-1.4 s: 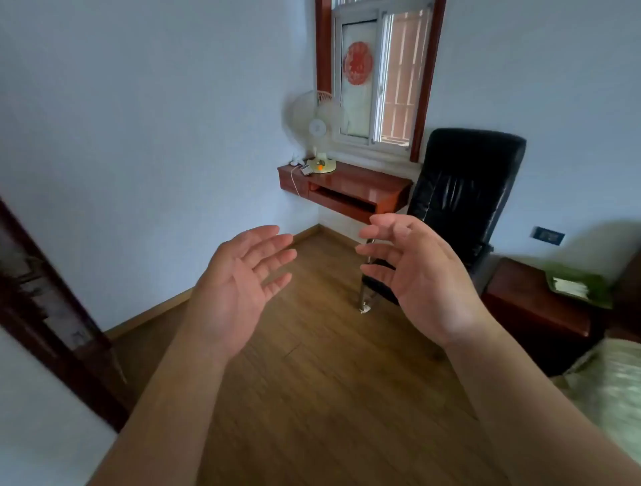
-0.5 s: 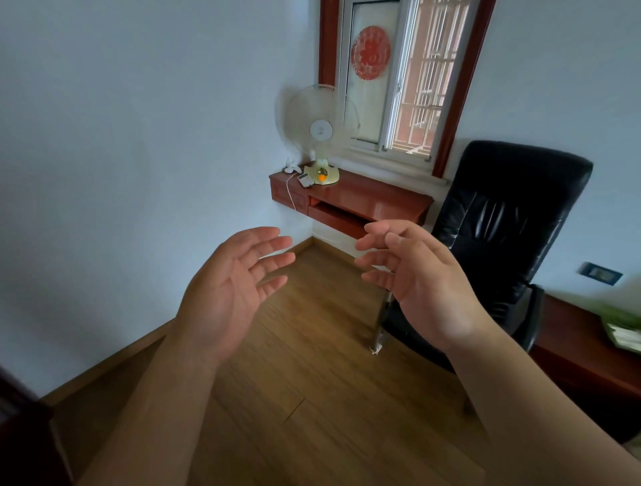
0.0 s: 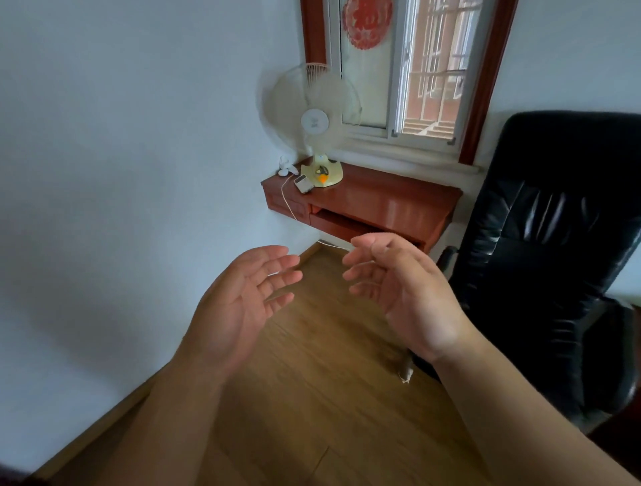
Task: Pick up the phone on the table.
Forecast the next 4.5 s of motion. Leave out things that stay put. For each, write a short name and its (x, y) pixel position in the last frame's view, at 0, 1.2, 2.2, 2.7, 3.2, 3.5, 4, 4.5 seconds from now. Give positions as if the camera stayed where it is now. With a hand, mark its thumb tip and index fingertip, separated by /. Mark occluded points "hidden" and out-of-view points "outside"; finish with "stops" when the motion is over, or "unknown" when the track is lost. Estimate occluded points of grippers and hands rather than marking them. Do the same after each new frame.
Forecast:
white smartphone: (303, 184) (303, 184) (303, 184) (304, 184) (303, 183) (296, 169) (286, 166) (293, 161)
left hand: (259, 256)/(289, 251) (225, 146)/(236, 147) (285, 168)/(291, 173) (291, 180)/(296, 185) (288, 180)/(291, 184) (290, 162)/(293, 167) (281, 161)/(281, 164) (287, 157)/(289, 155)
right hand: (373, 247)/(351, 246) (255, 142)/(250, 144) (310, 171)/(308, 172) (310, 184)/(312, 186) (307, 184)/(309, 182) (301, 172)/(302, 171) (295, 163)/(294, 165) (306, 145)/(305, 148)

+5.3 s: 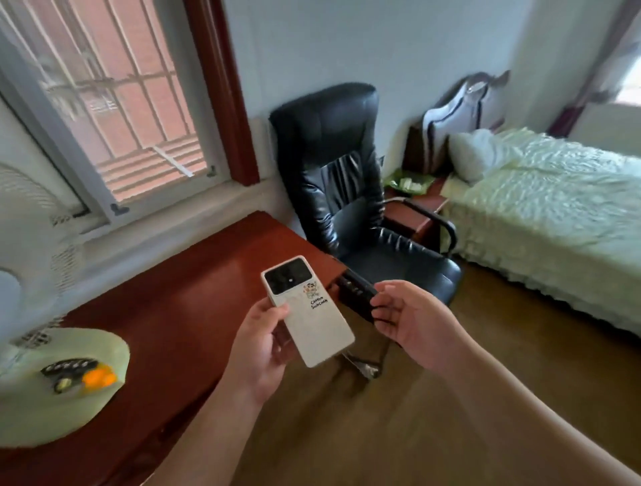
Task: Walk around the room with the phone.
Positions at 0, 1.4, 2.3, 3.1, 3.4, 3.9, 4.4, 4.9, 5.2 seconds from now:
white smartphone: (307, 312) outside outside outside outside outside outside outside outside
left hand: (286, 310)/(286, 301) outside outside outside outside outside outside outside outside
right hand: (385, 290)/(373, 288) outside outside outside outside outside outside outside outside

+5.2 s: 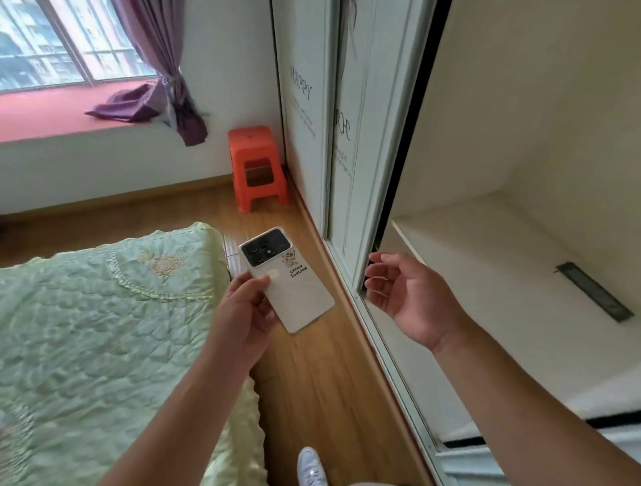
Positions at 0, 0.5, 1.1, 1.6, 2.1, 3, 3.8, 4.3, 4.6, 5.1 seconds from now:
white smartphone: (286, 280) (244, 180) (229, 86) (199, 77) (146, 52) (64, 35) outside outside outside outside
left hand: (271, 284)/(268, 272) (231, 184)/(229, 171) (219, 85)/(217, 77) (189, 76)/(187, 74) (137, 49)/(135, 51) (58, 35)/(55, 33) outside outside outside outside
right hand: (380, 261)/(371, 261) (300, 162)/(293, 162) (275, 74)/(268, 74) (233, 60)/(228, 59) (178, 34)/(173, 33) (94, 23)/(90, 22) outside outside outside outside

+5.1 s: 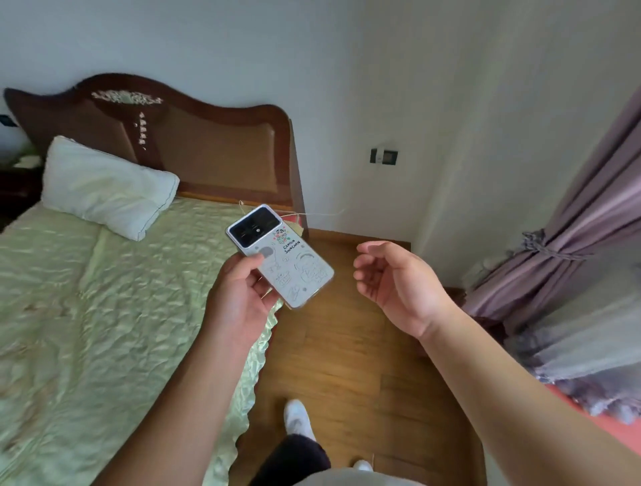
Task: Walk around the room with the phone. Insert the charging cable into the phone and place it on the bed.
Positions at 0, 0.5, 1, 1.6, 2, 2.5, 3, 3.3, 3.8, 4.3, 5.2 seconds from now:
white smartphone: (280, 257) (234, 162) (183, 133) (180, 140) (187, 158) (204, 202) (202, 205) (195, 205) (178, 189) (177, 176) (190, 182)
white charging cable: (298, 214) (298, 214) (298, 214) (298, 214) (298, 214) (269, 238) (270, 240) (261, 232) (244, 214) (241, 202) (252, 211)
left hand: (268, 256)/(265, 246) (226, 162)/(224, 156) (173, 133)/(172, 130) (174, 141)/(171, 139) (182, 158)/(178, 160) (200, 202)/(199, 206) (200, 206)/(196, 208) (192, 206)/(189, 208) (175, 189)/(172, 192) (172, 176)/(170, 180) (186, 185)/(183, 185)
right hand: (367, 253)/(356, 249) (291, 145)/(284, 148) (238, 107)/(233, 109) (223, 132)/(220, 135) (229, 170)/(228, 172) (238, 199)/(239, 205) (232, 203)/(232, 208) (221, 204)/(219, 206) (204, 184)/(203, 185) (196, 170)/(194, 170) (207, 182)/(204, 182)

